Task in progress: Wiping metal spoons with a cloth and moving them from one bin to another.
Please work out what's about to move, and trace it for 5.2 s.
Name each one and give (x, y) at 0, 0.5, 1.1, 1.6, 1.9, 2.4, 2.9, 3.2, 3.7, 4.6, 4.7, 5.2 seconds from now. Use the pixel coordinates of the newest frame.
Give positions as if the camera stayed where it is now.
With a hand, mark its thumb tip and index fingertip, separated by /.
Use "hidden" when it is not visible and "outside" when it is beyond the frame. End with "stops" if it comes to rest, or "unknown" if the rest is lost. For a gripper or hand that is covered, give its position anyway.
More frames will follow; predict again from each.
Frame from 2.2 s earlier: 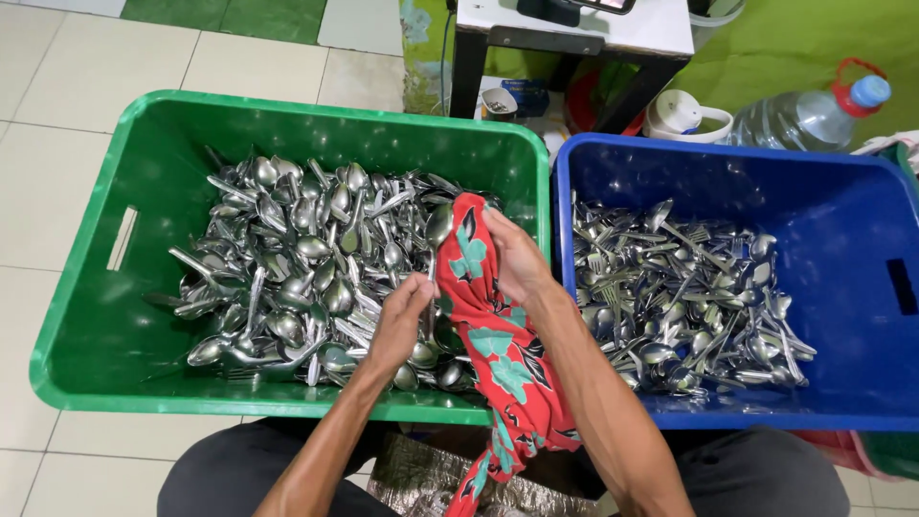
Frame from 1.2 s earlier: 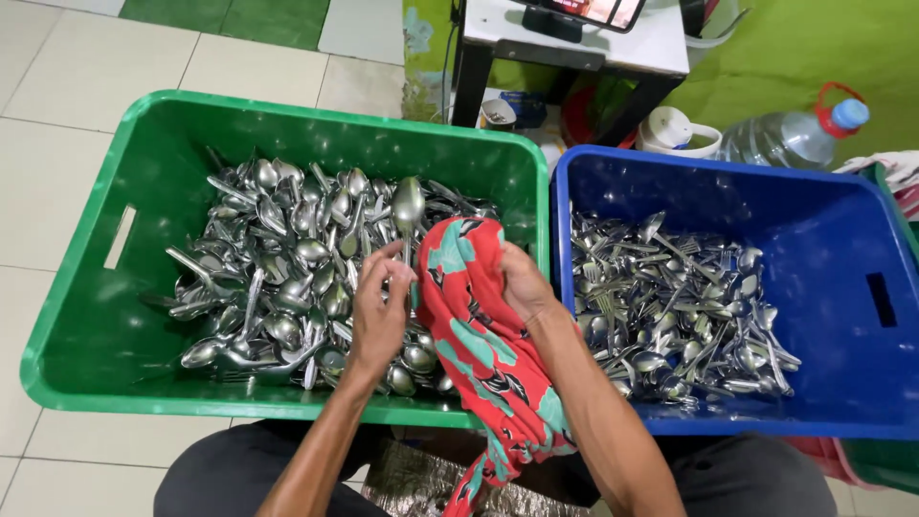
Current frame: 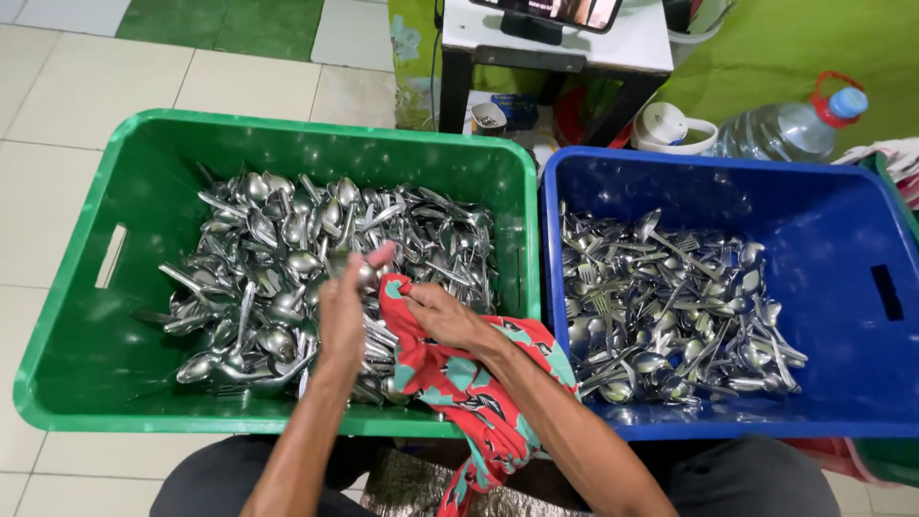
red floral cloth: (474, 381) (497, 390) (480, 393) (473, 379) (477, 382) (475, 371) (478, 378) (476, 359) (478, 384) (463, 388) (468, 395) (469, 381)
metal spoon: (376, 280) (413, 239) (373, 274) (328, 248) (394, 280) (405, 278) (413, 288) (409, 278) (451, 334) (370, 274) (345, 277) (290, 265)
left hand: (358, 238)/(374, 261) (414, 282)/(445, 282) (386, 276)/(410, 265) (334, 270)/(359, 255) (394, 293)/(415, 302) (396, 305)/(407, 291) (405, 309)/(420, 315) (402, 303)/(421, 306) (390, 265)/(377, 261) (356, 259)/(364, 237) (317, 254)/(331, 239) (303, 266)/(332, 261)
right hand: (409, 302)/(418, 321) (432, 276)/(434, 298) (413, 296)/(419, 319) (434, 264)/(426, 253) (408, 271)/(396, 256) (466, 241)/(460, 236) (433, 250)/(438, 240) (474, 241)/(470, 243) (416, 281)/(423, 298) (396, 300)/(413, 322) (390, 328)/(409, 347) (401, 309)/(421, 285)

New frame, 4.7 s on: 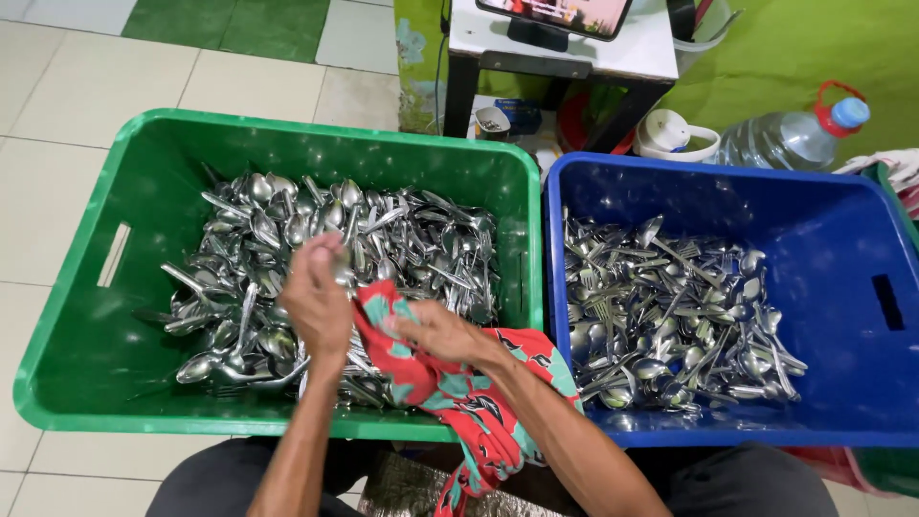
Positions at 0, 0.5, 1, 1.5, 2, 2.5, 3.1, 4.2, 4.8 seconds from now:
red floral cloth: (467, 395) (467, 381) (476, 347) (489, 378) (481, 383) (474, 392) (477, 388) (465, 410) (465, 417)
metal spoon: (345, 276) (289, 262) (389, 265) (385, 267) (418, 288) (403, 293) (423, 279) hidden hidden
left hand: (318, 252)/(331, 237) (303, 264)/(331, 259) (412, 286)/(412, 291) (380, 292)/(403, 277) (403, 307)/(427, 299) (398, 307)/(414, 309) (407, 291)/(394, 288) (456, 197)/(452, 175) (379, 304)/(367, 309)
right hand: (389, 327)/(408, 346) (400, 308)/(420, 285) (486, 262)/(479, 245) (456, 253)/(454, 254) (434, 254)/(450, 252) (417, 282)/(411, 265) (408, 281)/(418, 297) (398, 340)/(419, 346) (403, 337)/(420, 344)

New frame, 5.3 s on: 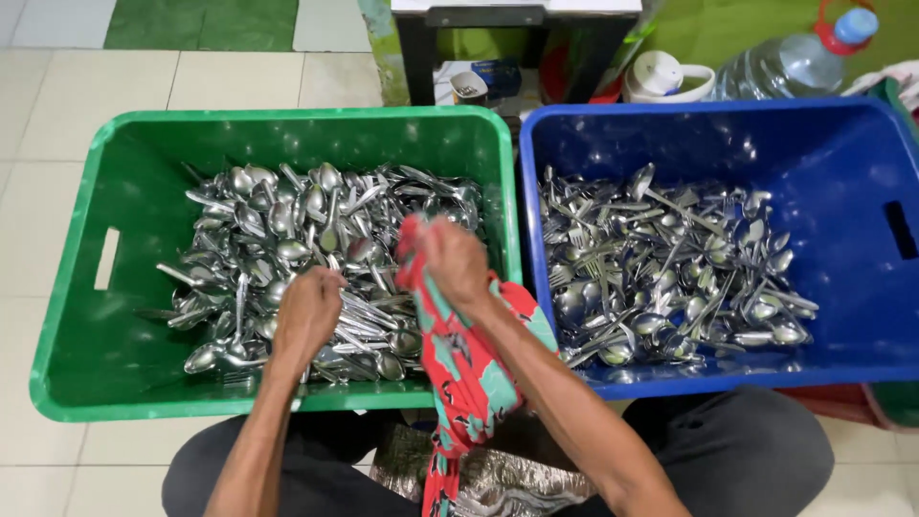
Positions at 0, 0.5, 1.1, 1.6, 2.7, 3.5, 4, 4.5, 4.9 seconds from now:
red floral cloth: (462, 366) (453, 348) (451, 354) (450, 361) (458, 366) (457, 364) (455, 371) stops
metal spoon: (336, 269) (354, 249) (334, 252) (354, 254) (393, 275) (395, 250) (350, 284) (357, 274) (351, 283)
left hand: (328, 284)/(340, 292) (345, 266)/(367, 281) (360, 249)/(351, 281) (341, 265)/(357, 283) (383, 285)/(392, 305) (377, 266)/(361, 269) (316, 250)/(347, 262) (357, 243)/(374, 239) (316, 241)/(345, 258)
right hand: (426, 235)/(430, 240) (412, 227)/(412, 221) (387, 270)/(397, 285) (424, 215)/(408, 223) (396, 248)/(401, 243) (390, 263)/(403, 281) (376, 306)/(401, 323) (361, 295)/(361, 296) (365, 320)/(372, 324)

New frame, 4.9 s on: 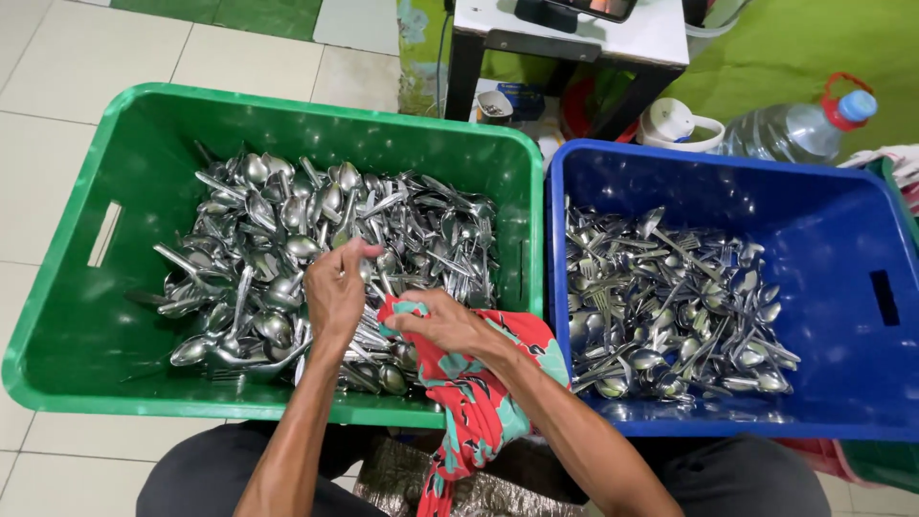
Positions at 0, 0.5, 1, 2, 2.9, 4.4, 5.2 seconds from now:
red floral cloth: (477, 391) (486, 382) (476, 388) (480, 373) (471, 381) (467, 397) (489, 357)
metal spoon: (382, 284) (454, 224) (395, 265) (414, 280) (429, 274) hidden hidden
left hand: (353, 239)/(377, 259) (473, 330)/(450, 352) (414, 268)/(435, 263) (397, 299)/(422, 309) (412, 289)/(406, 293) (360, 315)/(360, 301) (314, 303)/(309, 288)
right hand: (393, 323)/(398, 328) (445, 253)/(448, 265) (403, 303)/(415, 309) (460, 234)/(463, 230) (420, 271)/(421, 283) (415, 294)/(431, 300) (500, 201)/(480, 207)

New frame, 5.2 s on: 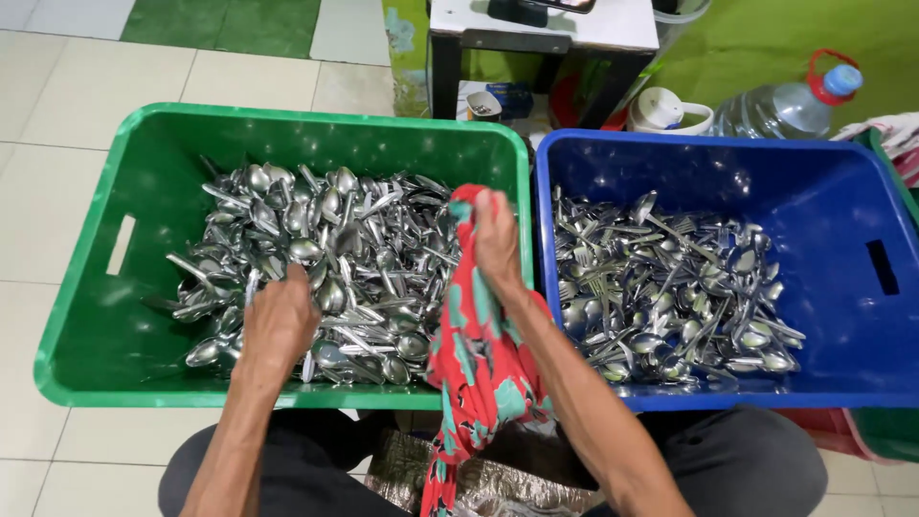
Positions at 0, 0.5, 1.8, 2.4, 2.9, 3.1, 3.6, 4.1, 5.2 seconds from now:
red floral cloth: (477, 345) (467, 362) (473, 351) (469, 366) (471, 352) (470, 355) (465, 339) (468, 359) (461, 333)
metal spoon: (313, 273) (393, 254) (397, 268) (399, 276) (397, 269) (379, 259) (382, 250) (402, 246) (352, 232)
left hand: (305, 304)/(299, 290) (373, 287)/(389, 301) (378, 297)/(399, 302) (389, 299)/(396, 307) (376, 296)/(391, 305) (363, 287)/(384, 296) (376, 277)/(396, 290) (397, 281)/(410, 284) (368, 264)/(381, 286)
right hand: (476, 191)/(459, 199) (404, 252)/(402, 238) (451, 215)/(447, 205) (415, 240)/(412, 237) (453, 210)/(448, 203) (449, 214)/(442, 208) (475, 218)/(458, 208) (443, 258)/(450, 212) (444, 276)/(429, 271)

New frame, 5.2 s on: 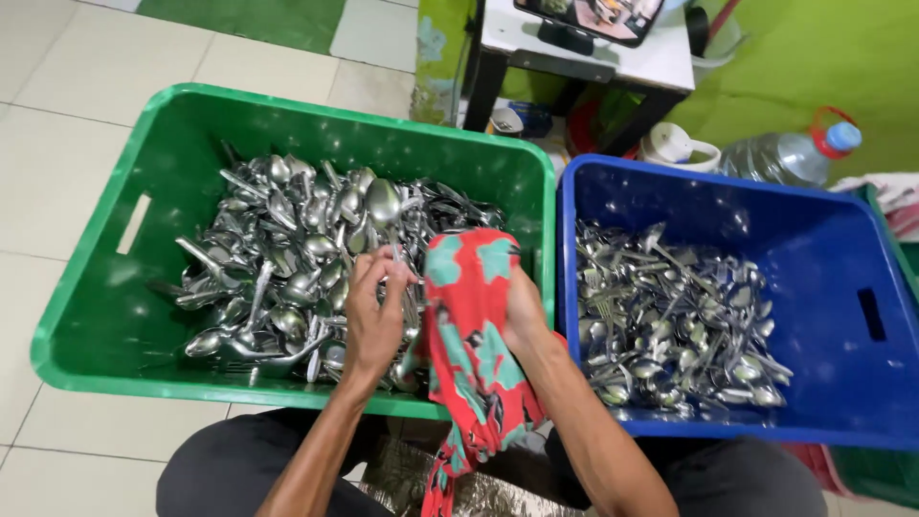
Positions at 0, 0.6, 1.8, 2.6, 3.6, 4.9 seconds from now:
red floral cloth: (477, 342) (487, 375) (471, 388) (481, 398) (472, 383) (476, 373)
metal spoon: (391, 233) (471, 223) (378, 280) (440, 211) (409, 266) (418, 271)
left hand: (403, 266)/(412, 288) (466, 317)/(463, 296) (383, 253)/(419, 254) (470, 321)/(461, 299) (398, 287)/(421, 281) (405, 299)/(420, 304)
right hand: (466, 285)/(451, 279) (478, 227)/(465, 251) (393, 305)/(410, 326) (450, 257)/(441, 273) (463, 240)/(450, 232) (474, 262)/(466, 256)

